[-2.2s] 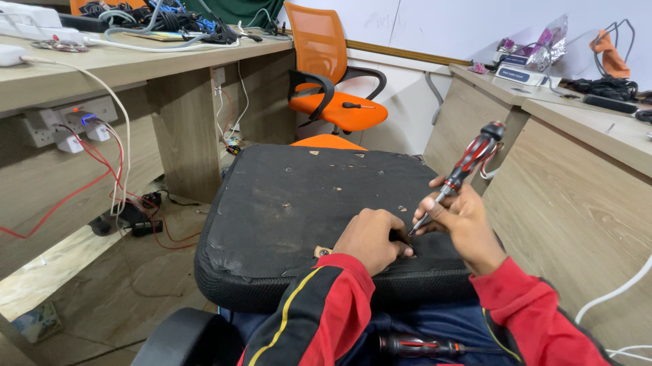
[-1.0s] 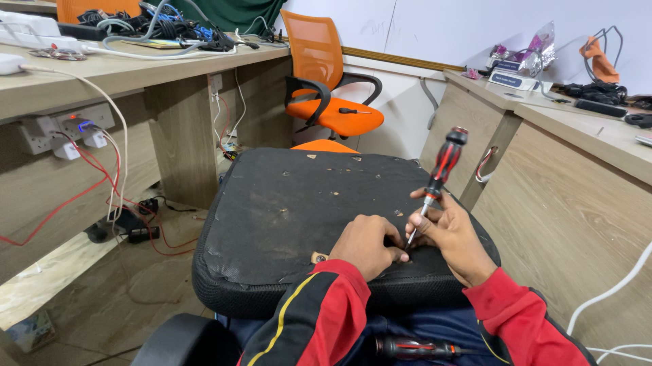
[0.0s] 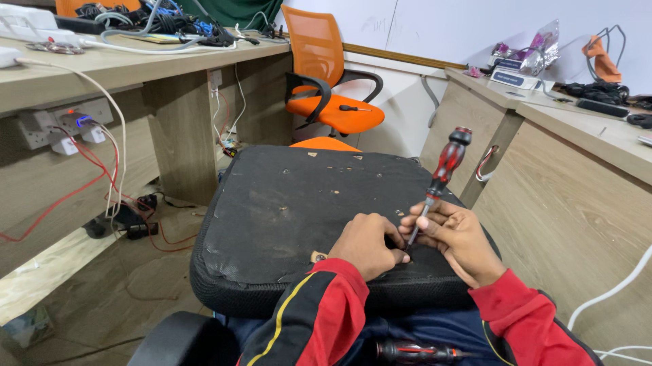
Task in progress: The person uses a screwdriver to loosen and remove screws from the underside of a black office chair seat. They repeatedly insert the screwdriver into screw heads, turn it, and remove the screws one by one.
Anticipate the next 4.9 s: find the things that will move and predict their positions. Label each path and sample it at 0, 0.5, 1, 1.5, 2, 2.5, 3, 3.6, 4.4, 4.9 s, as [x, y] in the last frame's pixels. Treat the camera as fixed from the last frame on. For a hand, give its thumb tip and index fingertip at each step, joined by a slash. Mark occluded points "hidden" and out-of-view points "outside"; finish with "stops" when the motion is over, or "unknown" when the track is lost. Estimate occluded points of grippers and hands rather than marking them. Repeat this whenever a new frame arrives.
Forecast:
red and black screwdriver: [439, 182] [447, 189] [448, 186] [436, 186] [432, 183] [434, 181] [443, 185] [430, 182] [427, 181] [425, 183]
left hand: [407, 259]/[404, 245] [408, 262]/[402, 249] [408, 258]/[401, 249] [407, 259]/[400, 251] [407, 261]/[401, 250] [408, 260]/[400, 246] [406, 258]/[396, 203] [406, 257]/[398, 210] [408, 259]/[401, 229] [407, 258]/[402, 232]

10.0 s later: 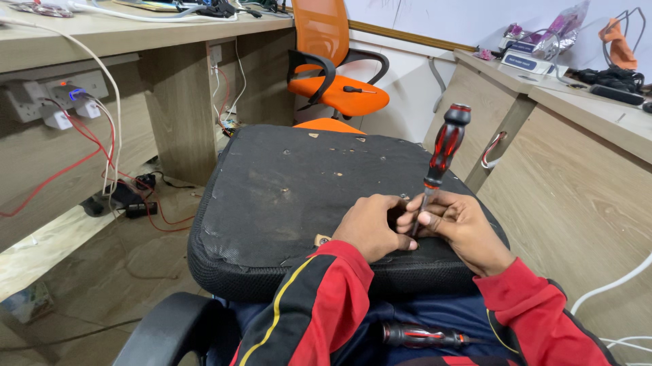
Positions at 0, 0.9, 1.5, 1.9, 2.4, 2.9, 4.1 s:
red and black screwdriver: [438, 167] [439, 167] [440, 167] [442, 167] [439, 166] [443, 167] [458, 165]
right hand: [421, 216]/[412, 208] [422, 214]/[415, 207] [420, 213]/[413, 208] [426, 212]/[415, 206] [421, 214]/[412, 204] [423, 212]/[418, 208] [433, 204]/[426, 200]

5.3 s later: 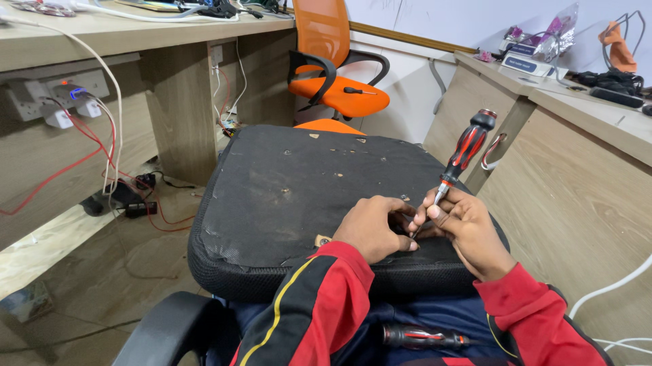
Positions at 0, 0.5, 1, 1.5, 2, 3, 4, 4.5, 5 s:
red and black screwdriver: [454, 169] [440, 168] [452, 169] [437, 169] [439, 169] [450, 169] [453, 174] [447, 170] [464, 165]
left hand: [414, 247]/[413, 222] [414, 247]/[410, 222] [414, 251]/[411, 222] [415, 250]/[410, 213] [416, 250]/[408, 208] [379, 259]/[367, 215] [326, 242]/[330, 242] [325, 249]/[318, 212] [287, 207]/[255, 174]
right hand: [428, 210]/[427, 207] [421, 215]/[418, 211] [426, 211]/[424, 207] [419, 217]/[417, 211] [420, 219]/[413, 211] [424, 212]/[424, 210] [425, 214]/[422, 212] [422, 210]/[419, 208] [435, 200]/[434, 194]

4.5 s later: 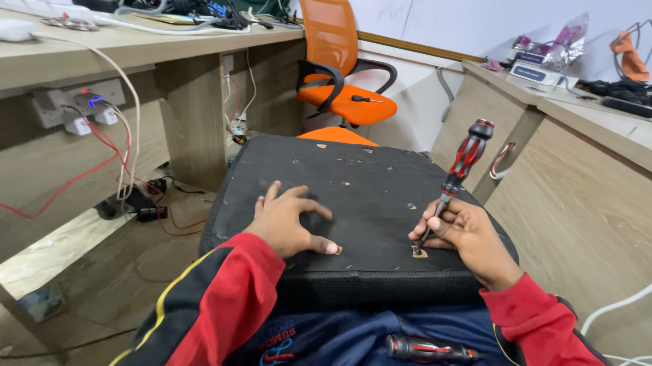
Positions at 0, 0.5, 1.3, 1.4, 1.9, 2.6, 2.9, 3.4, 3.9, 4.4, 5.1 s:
red and black screwdriver: [454, 179] [471, 174] [478, 167] [446, 169] [401, 178] [390, 181] [405, 182] [395, 179] [400, 184] [388, 187] [400, 186]
left hand: [333, 256]/[326, 219] [296, 213]/[264, 181] [349, 253]/[300, 206] [372, 258]/[352, 216] [368, 261]/[358, 258] [373, 261]/[364, 251] [372, 261]/[365, 252] [372, 263]/[362, 247] [373, 264]/[362, 244] [370, 265]/[361, 248] [371, 265]/[363, 253]
right hand: [429, 219]/[426, 216] [442, 209]/[441, 203] [442, 202]/[440, 198] [418, 210]/[415, 206] [381, 225]/[381, 221] [371, 234]/[377, 225] [386, 221]/[376, 214] [384, 227]/[377, 219] [377, 225]/[371, 218] [376, 234]/[375, 218] [376, 232]/[378, 226]

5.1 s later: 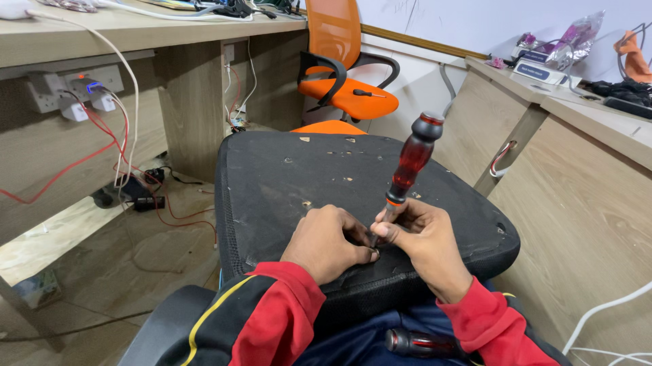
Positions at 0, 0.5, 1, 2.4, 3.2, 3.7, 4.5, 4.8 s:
red and black screwdriver: [402, 180] [406, 180] [401, 179] [415, 179] [416, 180] [412, 179] [421, 184] [417, 183]

